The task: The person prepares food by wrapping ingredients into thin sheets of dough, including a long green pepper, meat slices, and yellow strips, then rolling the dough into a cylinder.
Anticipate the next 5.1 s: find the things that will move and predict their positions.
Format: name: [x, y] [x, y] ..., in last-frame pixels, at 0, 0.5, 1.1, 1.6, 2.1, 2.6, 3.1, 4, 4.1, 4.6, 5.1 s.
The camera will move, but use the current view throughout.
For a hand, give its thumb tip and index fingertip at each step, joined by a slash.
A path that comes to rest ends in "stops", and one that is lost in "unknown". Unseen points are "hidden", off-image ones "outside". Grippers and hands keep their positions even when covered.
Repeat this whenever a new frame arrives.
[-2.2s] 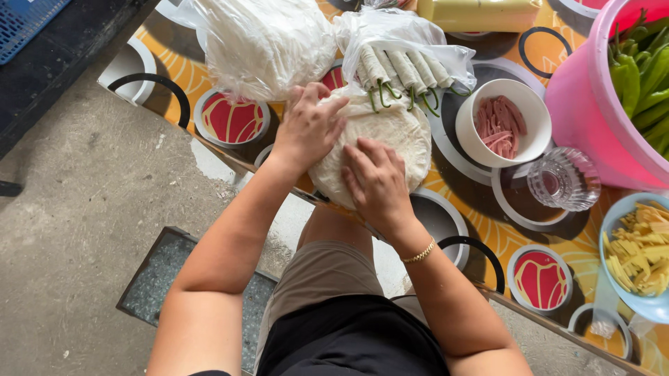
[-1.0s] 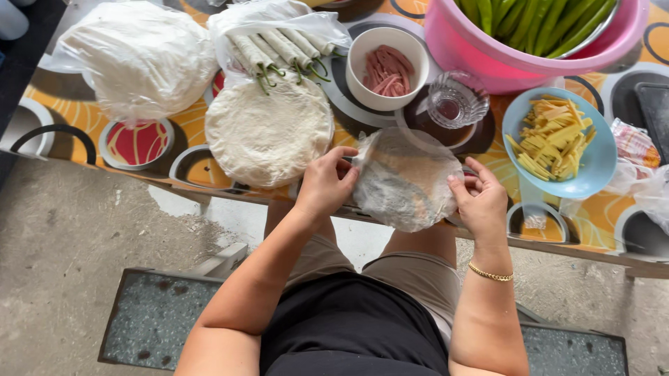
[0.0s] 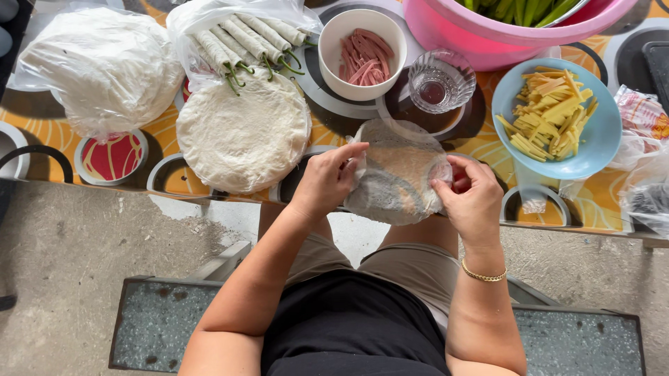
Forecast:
long green pepper: hidden hidden hidden hidden hidden hidden hidden outside outside [379, 177] [379, 176]
left hand: [357, 164]/[365, 144] [360, 195]/[359, 187] [360, 184]/[361, 176] [363, 198]/[367, 192] [340, 169]/[349, 160] [355, 186]/[358, 165] [353, 185]/[353, 162] [351, 190]/[355, 157] [350, 192]/[354, 148] [349, 196]/[349, 134] [348, 201]/[354, 159]
right hand: [434, 181]/[448, 158] [349, 155]/[354, 127] [357, 124]/[365, 116] [350, 145]/[360, 110] [362, 131]/[365, 115] [387, 149]/[390, 140] [443, 143]/[443, 132] outside [506, 20]/outside [389, 183]/[383, 169] [388, 181]/[381, 169]

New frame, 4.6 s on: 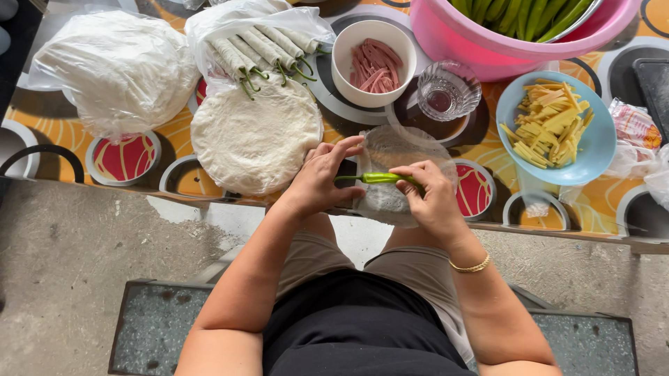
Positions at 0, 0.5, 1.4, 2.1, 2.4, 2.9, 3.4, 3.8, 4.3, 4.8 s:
left hand: [360, 197]/[361, 137] [358, 202]/[365, 162] [372, 187]/[389, 172] [376, 192]/[390, 181] [382, 193]/[388, 178] [377, 189]/[387, 180] [379, 190]/[378, 183] [381, 182]/[375, 177] [375, 189]/[374, 181] [375, 188]/[374, 180]
right hand: [398, 185]/[393, 171] [397, 183]/[391, 171] [404, 193]/[393, 173] [406, 197]/[395, 181] [405, 202]/[397, 177] [419, 201]/[415, 188] [412, 189]/[415, 188] [410, 196]/[414, 190] [408, 196]/[412, 186] [425, 193]/[423, 186]

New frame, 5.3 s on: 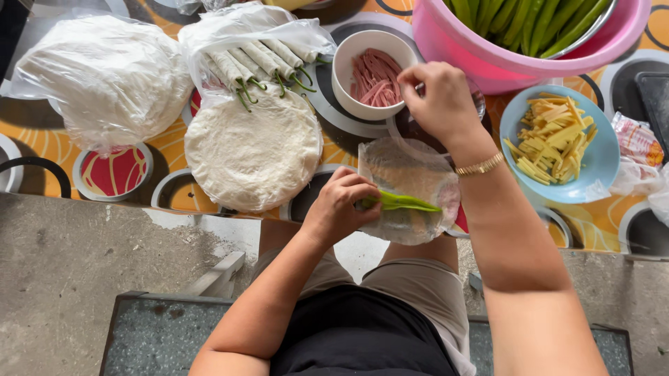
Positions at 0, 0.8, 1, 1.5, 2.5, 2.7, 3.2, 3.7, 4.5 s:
pink meat strip: hidden [391, 63] [383, 80] [384, 208] hidden hidden hidden hidden hidden
right hand: [406, 84]/[404, 79] [397, 56]/[398, 50] [402, 85]/[394, 73] [400, 215]/[393, 206] [383, 92]/[373, 88] [383, 82]/[378, 77] [390, 53]/[386, 52] [381, 84]/[382, 81] [362, 90]/[351, 89]

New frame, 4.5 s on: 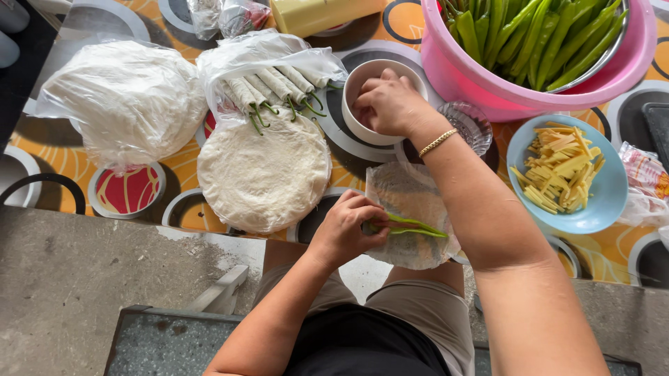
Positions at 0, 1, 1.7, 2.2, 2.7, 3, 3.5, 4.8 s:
pink meat strip: hidden [402, 150] [404, 228] [399, 229] [395, 229] [397, 228] [397, 229] hidden
right hand: [368, 112]/[357, 111] [412, 159]/[405, 156] [436, 245]/[438, 229] [519, 219]/[524, 209] [551, 201]/[551, 196] [541, 198]/[542, 192] [542, 199]/[550, 189] [400, 239]/[388, 219]

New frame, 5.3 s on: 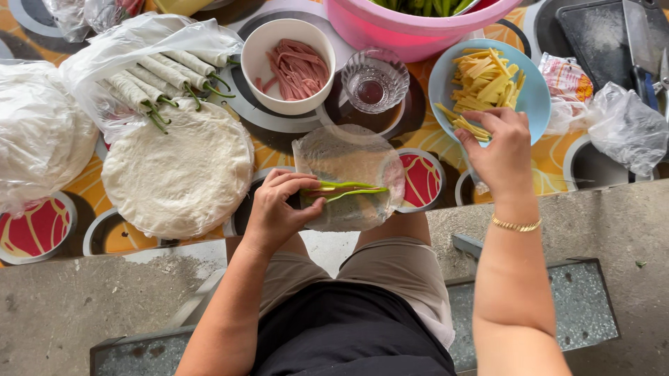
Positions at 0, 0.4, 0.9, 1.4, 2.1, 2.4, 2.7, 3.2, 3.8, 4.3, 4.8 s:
yellow cheese strip: hidden hidden hidden [395, 166] [348, 187] [368, 176] [370, 183] [364, 181] [352, 186] stops
right hand: [457, 131]/[464, 113] [461, 127]/[459, 118] [468, 124]/[468, 115] [409, 162]/[411, 153] [355, 192]/[356, 180] [377, 180]/[380, 171] [381, 186]/[382, 176] [380, 193]/[370, 180] [367, 195]/[360, 186] [372, 195]/[360, 181] [373, 194]/[368, 183]

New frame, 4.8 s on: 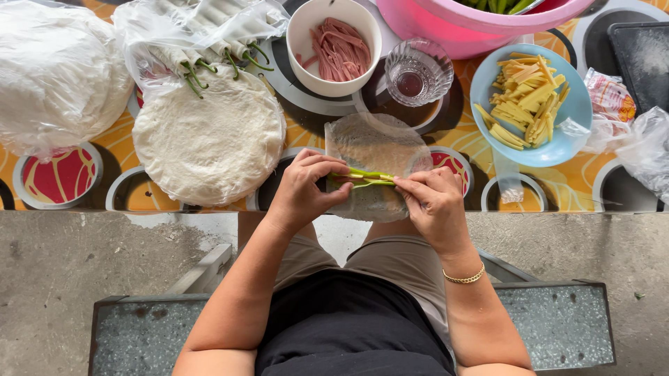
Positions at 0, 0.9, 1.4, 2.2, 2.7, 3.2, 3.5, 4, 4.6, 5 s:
thin round dough wrapper: [377, 166] [377, 166] [373, 161] [373, 152] stops
long green pepper: [372, 179] [367, 179] [369, 182] [357, 182] [345, 180] [361, 177] [370, 175] stops
left hand: [347, 187]/[346, 170] [347, 188]/[352, 173] [346, 190]/[349, 177] [339, 179]/[346, 153] [332, 171]/[346, 145] [346, 189]/[352, 176] [350, 192]/[364, 173] [337, 196]/[363, 172] [331, 186]/[357, 168] [335, 176]/[353, 165]
right hand: [400, 190]/[397, 179] [380, 198]/[384, 185] [385, 206]/[381, 198] [369, 185]/[367, 176] [347, 188]/[345, 173] [356, 182]/[350, 170] [377, 188]/[380, 170] [377, 186]/[376, 170] [384, 185]/[375, 171] [391, 177]/[380, 167]

